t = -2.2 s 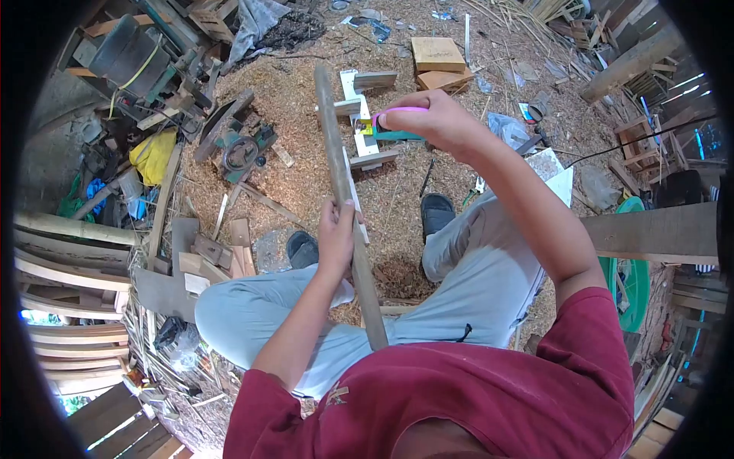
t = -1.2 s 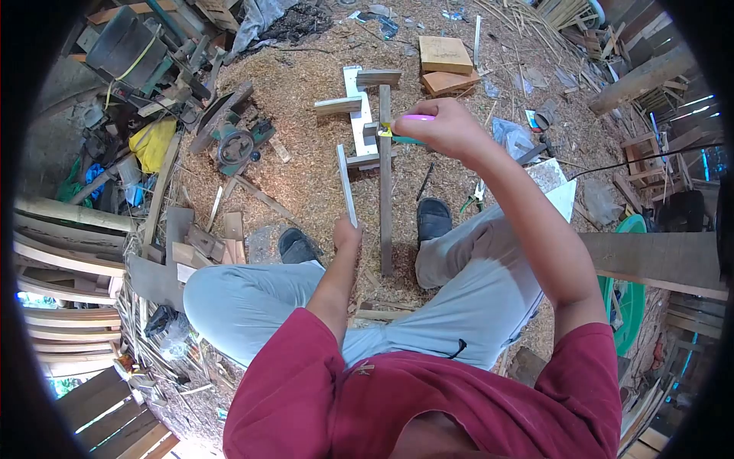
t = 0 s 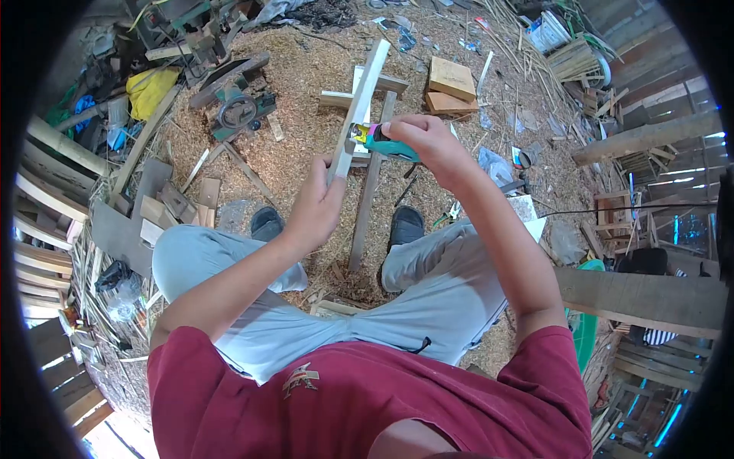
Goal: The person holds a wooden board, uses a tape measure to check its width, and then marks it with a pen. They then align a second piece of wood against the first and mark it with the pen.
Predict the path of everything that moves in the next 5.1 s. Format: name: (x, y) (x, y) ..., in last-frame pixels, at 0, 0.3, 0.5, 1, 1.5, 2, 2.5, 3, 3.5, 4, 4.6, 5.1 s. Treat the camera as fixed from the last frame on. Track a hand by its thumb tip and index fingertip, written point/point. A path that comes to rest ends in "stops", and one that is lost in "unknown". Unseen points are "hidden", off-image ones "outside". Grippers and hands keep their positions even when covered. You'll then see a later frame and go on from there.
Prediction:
pink and teal tape measure: (390, 141) (377, 143) (376, 143) (377, 146) (380, 146) (379, 147) (381, 148) (378, 153) (378, 159) (377, 158) (374, 162) (374, 163)
left hand: (338, 176)/(338, 162) (334, 182)/(335, 172) (334, 183)/(338, 167) (336, 186)/(339, 170) (337, 188)/(341, 173) (337, 187)/(342, 177) (337, 189)/(336, 162) (335, 194)/(337, 149) (336, 195)/(341, 152) (336, 198)/(338, 154) stops
right hand: (385, 128)/(377, 135) (373, 135)/(368, 139) (368, 134)/(366, 138) (371, 137)/(369, 143) (371, 139)/(371, 145) (371, 142)/(369, 146) (371, 142)/(371, 146) (367, 147)/(368, 148) (364, 157)/(370, 158) (364, 150)/(370, 155) (369, 141)/(373, 152) (369, 142)/(373, 153)

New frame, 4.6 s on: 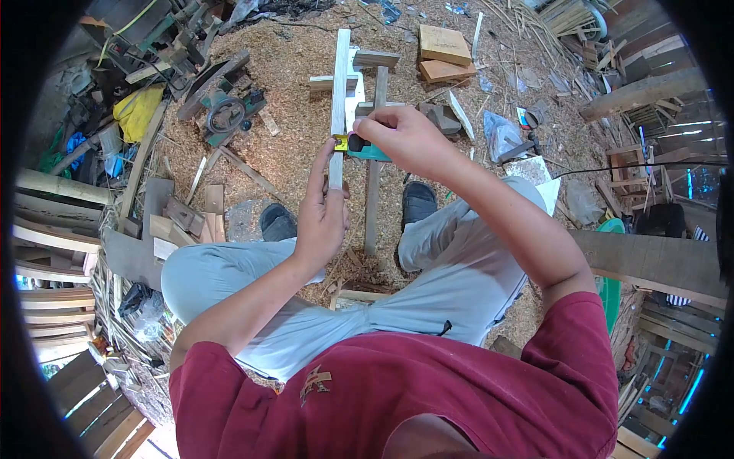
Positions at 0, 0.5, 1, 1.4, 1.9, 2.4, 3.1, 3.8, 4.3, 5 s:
pink and teal tape measure: (368, 146) (368, 148) (372, 130) (418, 99) (445, 100) (462, 84) (456, 79) (455, 79) (449, 92) (381, 170)
short pale wooden board: (338, 111) (338, 113) (336, 112) (314, 150) (351, 136) (379, 144) (380, 144) (381, 144) (362, 134) (225, 38)
long dark wooden board: (374, 164) (374, 164) (374, 164) (374, 164) (374, 164) (374, 164) (374, 164) (374, 164) (366, 170) (272, 85)
left hand: (334, 191)/(326, 145) (334, 190)/(327, 145) (332, 184)/(313, 145) (312, 183)/(302, 168) (352, 170)/(342, 162) (383, 181)/(369, 171) (384, 182)/(371, 177) (385, 182)/(372, 177) (367, 175)/(364, 178) (259, 89)/(283, 83)
right hand: (358, 125)/(366, 135) (358, 126)/(366, 136) (370, 108)/(371, 125) (415, 75)/(417, 101) (441, 79)/(446, 109) (459, 66)/(462, 98) (450, 59)/(455, 88) (448, 59)/(456, 88) (448, 75)/(454, 90) (362, 154)/(376, 160)

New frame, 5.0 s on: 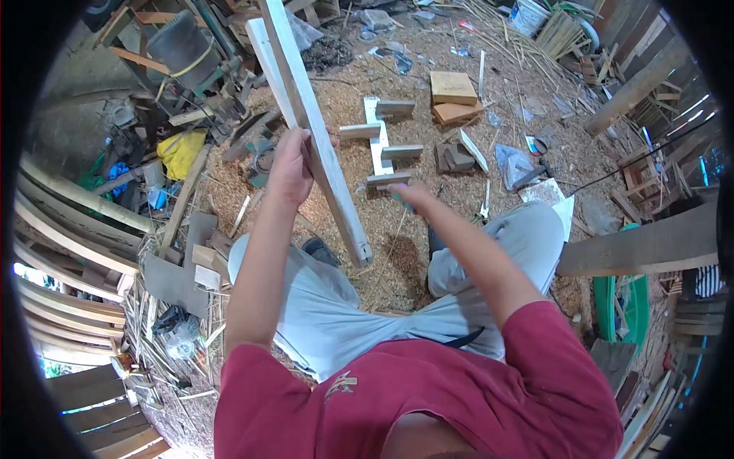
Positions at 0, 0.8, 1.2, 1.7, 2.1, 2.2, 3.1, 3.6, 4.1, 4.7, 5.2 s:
pink and teal tape measure: (405, 201) (398, 248) (367, 248) hidden hidden hidden hidden hidden hidden hidden hidden
short pale wooden board: (279, 92) (258, 115) (256, 110) (297, 148) (312, 147) (312, 147) (340, 176) (352, 183) (355, 186) stops
long dark wooden board: (314, 129) (300, 158) (303, 157) (321, 159) (330, 149) (331, 150) (349, 156) (361, 165) stops
left hand: (306, 130)/(323, 127) (287, 135)/(299, 145) (287, 128)/(301, 145) (306, 154)/(316, 162) (317, 156)/(317, 161) (319, 157)/(320, 160) (353, 183)/(345, 185) (362, 188)/(353, 197) (358, 181)/(355, 200) (364, 185)/(360, 202) (353, 182)/(358, 196)
right hand: (387, 188)/(400, 194) (387, 233)/(398, 227) (357, 193)/(341, 211) (361, 223)/(356, 235) (366, 217)/(360, 225) (365, 219)/(358, 225) (375, 216)/(366, 225) (381, 212)/(369, 215) (383, 212)/(374, 213) (382, 212)/(373, 219) (366, 218)/(366, 218)

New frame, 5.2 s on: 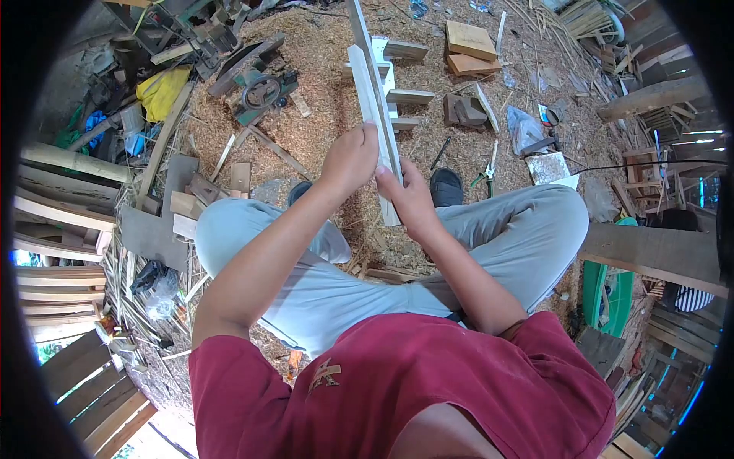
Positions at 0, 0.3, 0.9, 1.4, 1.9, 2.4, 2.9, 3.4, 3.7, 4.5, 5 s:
short pale wooden board: (372, 131) (380, 127) (370, 128) (367, 129) (364, 129) (372, 132) (377, 131) (382, 131) (362, 144) (359, 145) (377, 145)
long dark wooden board: (381, 110) (364, 92) (333, 101) (332, 103) (331, 102) (338, 108) (342, 108) (368, 108) (362, 118) stops
left hand: (369, 123)/(370, 140) (370, 110)/(378, 138) (318, 72)/(351, 75) (316, 76)/(350, 79) (314, 76)/(352, 80) (334, 97)/(369, 90) (365, 117)/(386, 91) (379, 124)/(379, 133) (374, 143)/(370, 152) (372, 155)/(372, 157) (371, 134)/(380, 151)
right hand: (381, 168)/(378, 167) (393, 169)/(383, 173) (423, 182)/(369, 194) (417, 186)/(364, 197) (416, 196)/(366, 202) (429, 187)/(368, 204) (429, 179)/(373, 199) (397, 164)/(385, 175) (370, 180)/(371, 179) (367, 184)/(375, 179) (388, 166)/(378, 182)

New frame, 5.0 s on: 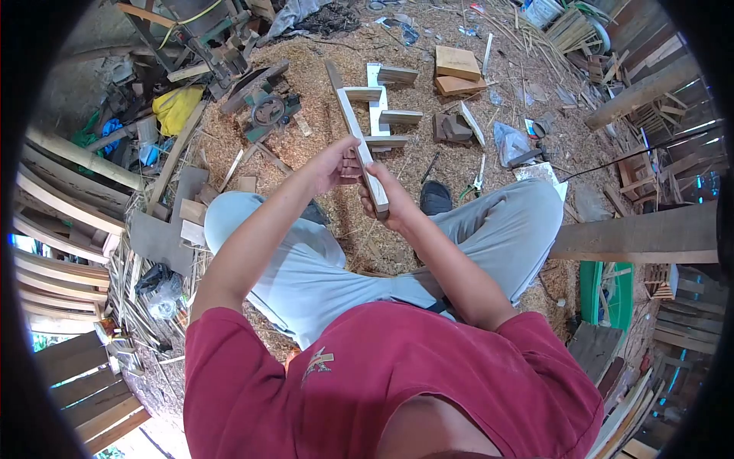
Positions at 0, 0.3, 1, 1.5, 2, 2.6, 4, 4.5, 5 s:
short pale wooden board: (361, 149) (358, 153) (331, 130) (330, 128) (333, 129) (332, 129) (340, 133) (340, 120) (318, 115)
long dark wooden board: (351, 129) (347, 132) (316, 125) (314, 123) (318, 124) (315, 124) (326, 119) (323, 102) (299, 94)
left hand: (357, 140)/(365, 156) (357, 145)/(360, 158) (332, 122)/(337, 132) (327, 116)/(334, 127) (330, 116)/(335, 127) (331, 119)/(336, 128) (345, 131)/(350, 139) (345, 126)/(345, 130) (281, 85)/(320, 88)
right hand: (370, 165)/(363, 180) (369, 173)/(361, 185) (367, 179)/(380, 161) (372, 176)/(383, 160) unknown

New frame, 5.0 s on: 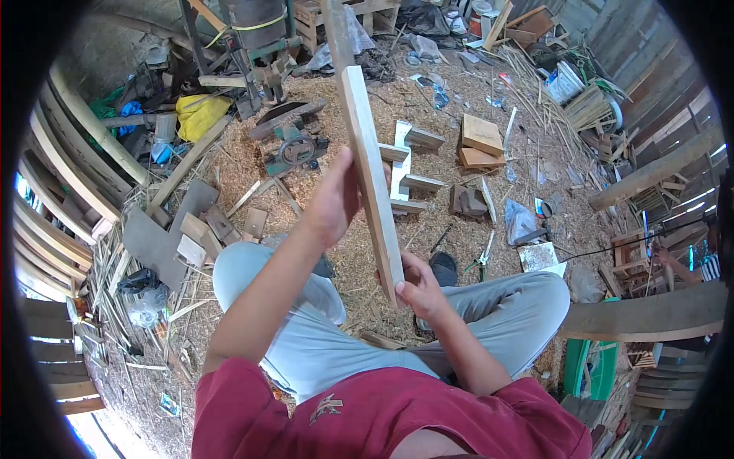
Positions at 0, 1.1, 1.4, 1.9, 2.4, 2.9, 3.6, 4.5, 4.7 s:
short pale wooden board: (373, 186) (317, 217) (318, 217) (324, 205) (375, 182) (379, 183) (386, 178) (375, 201) (380, 200)
long dark wooden board: (358, 158) (292, 186) (293, 185) (302, 175) (357, 156) (377, 149) (390, 153) (377, 178) (382, 180)
left hand: (347, 147)/(381, 158) (265, 130)/(284, 125) (268, 129)/(286, 126) (283, 135)/(308, 119) (355, 173)/(391, 159) (388, 207)/(389, 196) (394, 208)/(392, 206) (378, 208)/(379, 216) (383, 198)/(384, 208)
right hand: (396, 285)/(383, 255) (370, 317)/(355, 291) (370, 318)/(355, 291) (375, 314)/(360, 286) (401, 294)/(385, 260) (400, 268)/(402, 251) (396, 261)/(396, 248) (434, 248)/(437, 239) (437, 248)/(437, 243)

